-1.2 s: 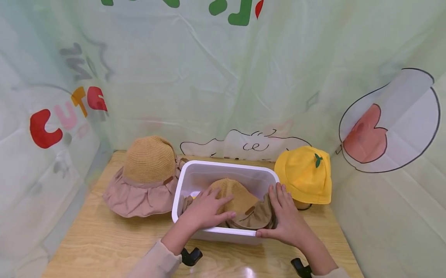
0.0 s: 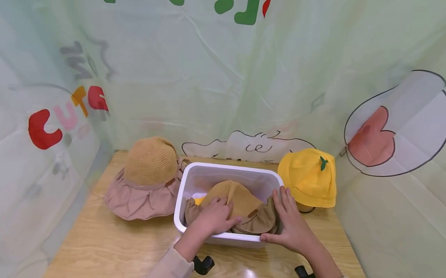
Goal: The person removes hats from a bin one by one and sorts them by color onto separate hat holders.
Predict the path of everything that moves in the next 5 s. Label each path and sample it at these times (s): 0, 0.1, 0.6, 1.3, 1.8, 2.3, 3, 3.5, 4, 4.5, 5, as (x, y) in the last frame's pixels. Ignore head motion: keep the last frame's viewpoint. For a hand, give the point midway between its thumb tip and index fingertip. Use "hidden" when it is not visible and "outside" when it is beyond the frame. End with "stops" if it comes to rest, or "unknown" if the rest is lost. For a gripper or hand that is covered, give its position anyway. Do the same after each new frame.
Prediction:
tan woven sun hat with khaki brim: (236, 205) (236, 205) (237, 203) (239, 201) (239, 198) (240, 196) (229, 193) (211, 178) (200, 170) (188, 158) (179, 147)
left hand: (248, 209) (246, 208) (242, 203) (238, 189) (238, 187) (235, 186) (211, 169) (191, 160) (178, 153) (168, 142) (156, 130)

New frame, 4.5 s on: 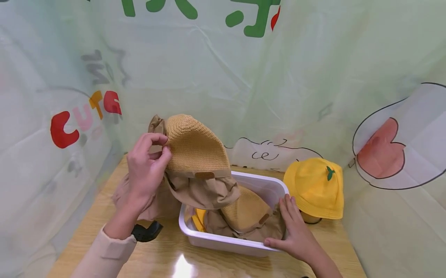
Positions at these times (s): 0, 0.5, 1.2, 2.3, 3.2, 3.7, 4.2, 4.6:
tan woven sun hat with khaki brim: (196, 161) (187, 150) (174, 153) (166, 157) (169, 161) (161, 158) (158, 162) (157, 164)
left hand: (177, 144) (166, 133) (157, 132) (156, 130) (162, 131) (149, 127) (141, 129) (140, 130)
right hand: (283, 218) (283, 218) (282, 219) (206, 144) (179, 138) (189, 131) (191, 135) (191, 136)

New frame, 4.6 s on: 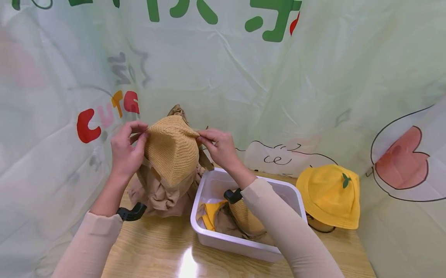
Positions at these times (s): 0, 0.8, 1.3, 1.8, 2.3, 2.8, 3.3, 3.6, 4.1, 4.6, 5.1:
tan woven sun hat with khaki brim: (173, 162) (173, 165) (175, 166) (174, 168) (173, 169) (172, 171) (172, 172) stops
left hand: (159, 129) (160, 134) (161, 136) (162, 139) (161, 140) (160, 143) (163, 145) (166, 145) (188, 152) (190, 152) (187, 153)
right hand: (207, 136) (208, 139) (209, 141) (208, 144) (207, 146) (205, 148) (205, 150) (205, 150) (191, 144) (192, 145) (191, 148)

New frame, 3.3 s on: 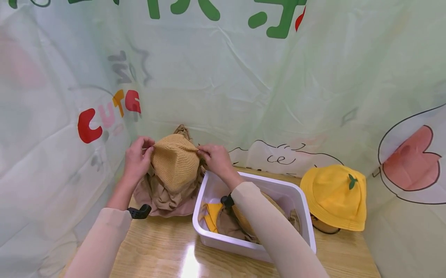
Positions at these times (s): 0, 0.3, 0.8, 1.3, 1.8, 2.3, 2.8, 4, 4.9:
left hand: (164, 145) (167, 145) (190, 152) (192, 152) (189, 153) (181, 158) (183, 155) (189, 162) unknown
right hand: (207, 150) (207, 150) (193, 144) (194, 145) (193, 148) (193, 153) (193, 152) (191, 160) (192, 164)

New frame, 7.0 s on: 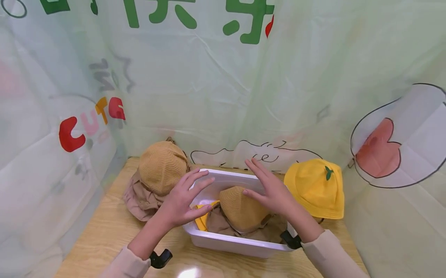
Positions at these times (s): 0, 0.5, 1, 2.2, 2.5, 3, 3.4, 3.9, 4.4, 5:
tan woven sun hat with khaki brim: (244, 214) (244, 214) (244, 214) (244, 214) (244, 214) (247, 203) (239, 201) (239, 200) (236, 198) (231, 187)
left hand: (223, 193) (237, 203) (245, 204) (258, 213) (257, 215) (254, 216) (249, 202) (246, 197) (240, 192) (239, 187)
right hand: (255, 176) (271, 193) (275, 209) (277, 217) (276, 217) (278, 215) (281, 214) stops

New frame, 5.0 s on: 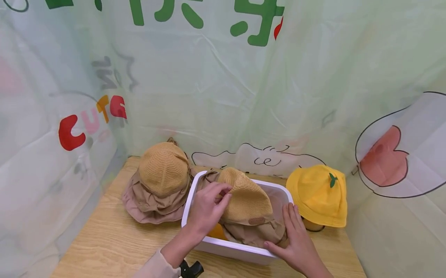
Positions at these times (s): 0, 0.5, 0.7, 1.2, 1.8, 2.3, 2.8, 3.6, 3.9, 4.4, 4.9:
tan woven sun hat with khaki brim: (245, 208) (242, 203) (237, 198) (232, 191) (220, 181) (211, 176) (206, 173) (187, 164) (181, 162) (175, 163) (174, 172)
left hand: (242, 192) (237, 185) (233, 181) (225, 173) (210, 163) (201, 157) (195, 153) (176, 140) (169, 139) (162, 137) (163, 144)
right hand: (285, 223) (284, 224) (283, 225) (283, 225) (282, 224) (282, 225) (282, 225) (282, 224) (281, 224) (257, 197) (200, 152)

